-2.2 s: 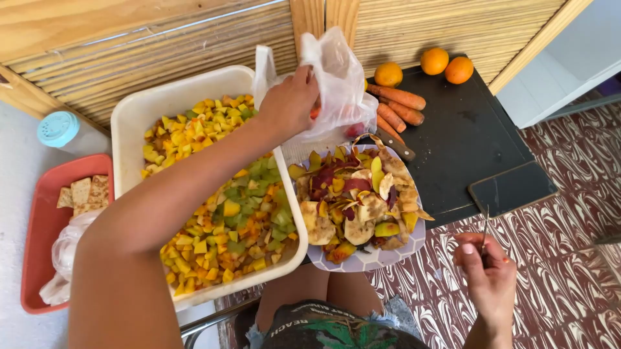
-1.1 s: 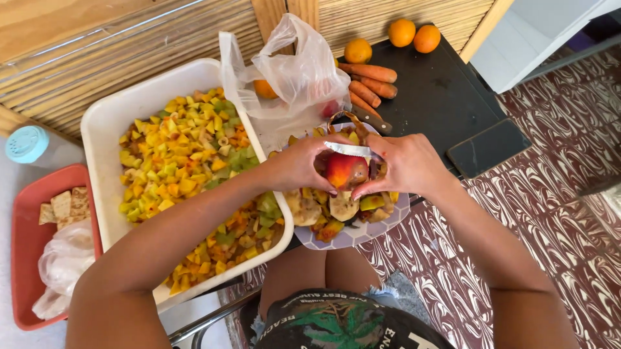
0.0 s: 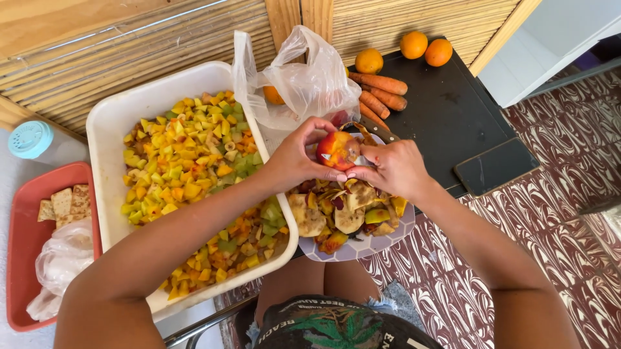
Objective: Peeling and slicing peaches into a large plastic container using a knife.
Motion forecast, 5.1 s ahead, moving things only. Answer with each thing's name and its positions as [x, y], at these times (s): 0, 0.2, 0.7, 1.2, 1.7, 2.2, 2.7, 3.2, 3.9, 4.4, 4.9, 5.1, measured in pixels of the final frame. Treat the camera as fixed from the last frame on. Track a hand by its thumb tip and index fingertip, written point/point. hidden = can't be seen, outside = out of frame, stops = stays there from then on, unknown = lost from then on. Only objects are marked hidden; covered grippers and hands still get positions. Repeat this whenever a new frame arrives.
peach: [338, 151] [334, 163] [316, 157] [338, 155] [332, 148] [334, 146] [335, 159] [331, 156] [344, 161] [328, 144] [319, 137] [319, 136]
small paring knife: [360, 161] [356, 172] [349, 163] [367, 177] [385, 185] [358, 163] [364, 175] [377, 178] [339, 146] [325, 137] [340, 155] [356, 179]
left hand: [342, 180]/[334, 127] [343, 190]/[329, 145] [315, 181]/[312, 140] [339, 149]/[347, 147] [325, 166]/[334, 133] [338, 168]/[337, 124] [339, 183]/[337, 141] [329, 176]/[326, 140] [339, 182]/[349, 135] [342, 165]/[321, 122] [336, 159]/[316, 116] [335, 158]/[321, 111]
right hand: [346, 176]/[374, 169] [348, 179]/[379, 180] [368, 166]/[376, 178] [400, 189]/[397, 178] [408, 194]/[398, 182] [395, 162]/[381, 163] [396, 184]/[384, 177] [407, 178]/[404, 178] [359, 190]/[368, 142] [335, 161]/[358, 147] [354, 152]/[388, 175] [360, 163]/[396, 187]

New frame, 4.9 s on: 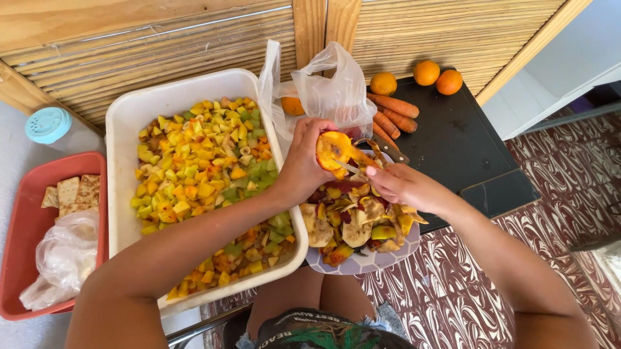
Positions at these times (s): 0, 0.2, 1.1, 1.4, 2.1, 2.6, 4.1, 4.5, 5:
peach: [334, 150] [334, 149] [340, 161] [338, 159] [345, 160] [343, 167] [337, 159] [341, 161] [335, 155]
small paring knife: [353, 170] [367, 194] [360, 160] [342, 153] [365, 163] [366, 165] [346, 176] [344, 161] [350, 189]
left hand: [348, 173]/[333, 130] [348, 172]/[339, 126] [354, 184]/[340, 137] [353, 180]/[334, 138] [348, 178]/[357, 138] [327, 175]/[359, 149] [343, 183]/[344, 136] [343, 183]/[345, 146] [348, 179]/[337, 137]
right hand: [367, 168]/[398, 193] [372, 179]/[405, 206] [356, 174]/[366, 170] [349, 168]/[368, 189] [388, 170]/[401, 163] [382, 167]/[393, 170] [356, 181]/[362, 191] [340, 175]/[370, 175] [345, 194]/[379, 195]

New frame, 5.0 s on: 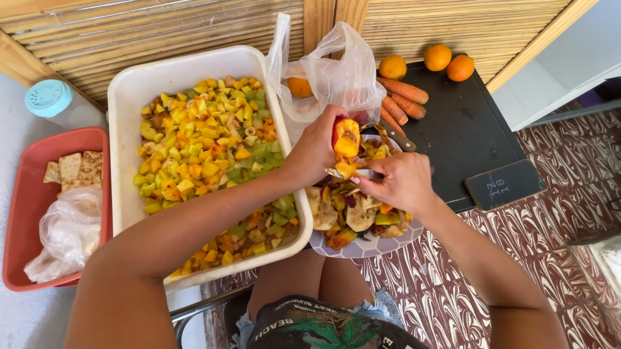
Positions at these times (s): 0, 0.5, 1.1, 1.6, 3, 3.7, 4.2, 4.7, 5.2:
peach: [345, 138] [349, 137] [361, 150] [357, 143] [348, 139] [352, 153] stops
small paring knife: [359, 174] [383, 159] [368, 123] [369, 128] [353, 138] [360, 135] [348, 150] [360, 131] [359, 128]
left hand: [358, 163]/[348, 120] [360, 160]/[357, 113] [366, 179]/[368, 124] [360, 171]/[359, 117] [355, 165]/[362, 110] [355, 177]/[375, 125] [360, 175]/[370, 130] [356, 184]/[369, 135] [359, 186]/[365, 140]
right hand: [354, 179]/[388, 181] [386, 169]/[417, 165] [360, 177]/[382, 144] [363, 157]/[384, 155] [357, 156]/[372, 147] [351, 167]/[387, 162] [359, 165]/[382, 162] [356, 169]/[387, 160] [357, 164]/[366, 163]

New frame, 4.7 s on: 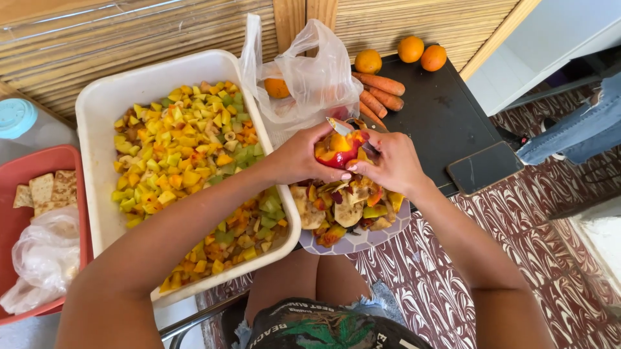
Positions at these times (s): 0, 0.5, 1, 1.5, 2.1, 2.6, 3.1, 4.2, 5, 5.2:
small paring knife: [343, 128] [342, 126] [338, 125] [332, 139] [340, 128] [347, 125] [334, 139] stops
left hand: [344, 181]/[353, 131] [348, 183]/[350, 136] [346, 173]/[346, 128] [357, 179]/[352, 120] [349, 160]/[348, 115] [349, 168]/[349, 111] [348, 170]/[352, 136] [353, 166]/[344, 131] [343, 175]/[353, 128] [347, 169]/[353, 133]
right hand: [343, 167]/[373, 155] [344, 161]/[353, 160] [346, 156]/[361, 150] [347, 151]/[369, 158] [350, 149]/[377, 158] [365, 132]/[379, 165] [350, 155]/[375, 162] [348, 153]/[375, 161] [345, 160]/[378, 160] [348, 161]/[372, 156]

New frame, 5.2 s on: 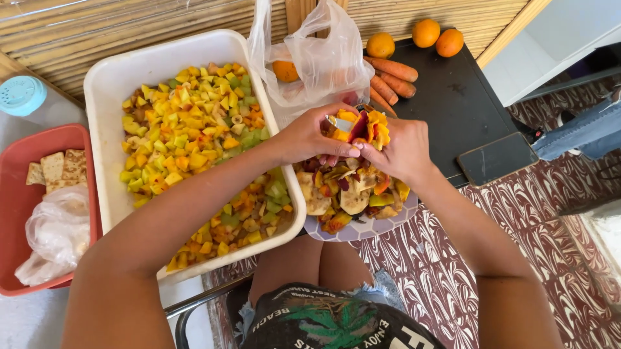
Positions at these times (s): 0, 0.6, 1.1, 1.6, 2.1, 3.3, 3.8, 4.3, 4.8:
peach: [345, 127] [349, 140] [336, 150] [335, 139] [319, 123] [331, 144] [328, 138] [321, 130] [315, 125]
small paring knife: [342, 124] [350, 116] [330, 132] [330, 139] [363, 124] [337, 123] [329, 134] [321, 145] [347, 173]
left hand: [356, 156]/[364, 120] [362, 170]/[363, 119] [355, 169]/[353, 130] [336, 134]/[341, 113] [331, 120]/[327, 108] [319, 143]/[343, 125] [315, 136]/[340, 117] [310, 121]/[337, 130] [306, 110]/[328, 106]
right hand: [357, 149]/[382, 144] [361, 135]/[373, 155] [346, 164]/[379, 148] [353, 146]/[380, 149] [363, 182]/[382, 146] [346, 167]/[358, 127] [340, 165]/[366, 132] [333, 155]/[357, 128] [355, 170]/[386, 164]

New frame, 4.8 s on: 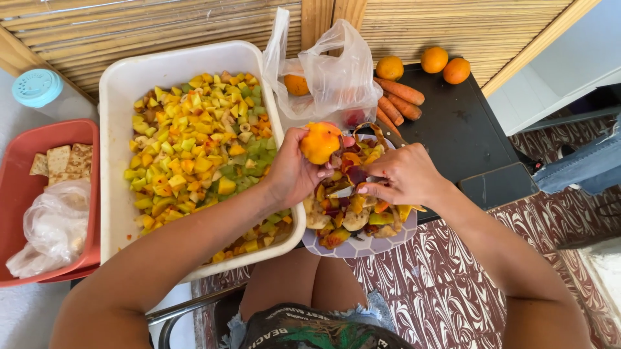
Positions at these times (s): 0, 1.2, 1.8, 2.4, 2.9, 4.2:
peach: [320, 142] [329, 151] [328, 145] [323, 136] [340, 153] [153, 171]
small paring knife: [347, 191] [325, 150] [348, 172] [369, 161] [381, 156] [173, 178]
left hand: [312, 128]/[334, 125] [327, 132]/[337, 132] [335, 132]/[334, 127] [340, 162]/[326, 118] [340, 177]/[345, 137] [171, 196]/[141, 153]
right hand: [356, 190]/[387, 186] [334, 168]/[364, 156] [374, 181]/[384, 166] [374, 172]/[400, 164] [381, 165]/[420, 167] [164, 182]/[210, 193]

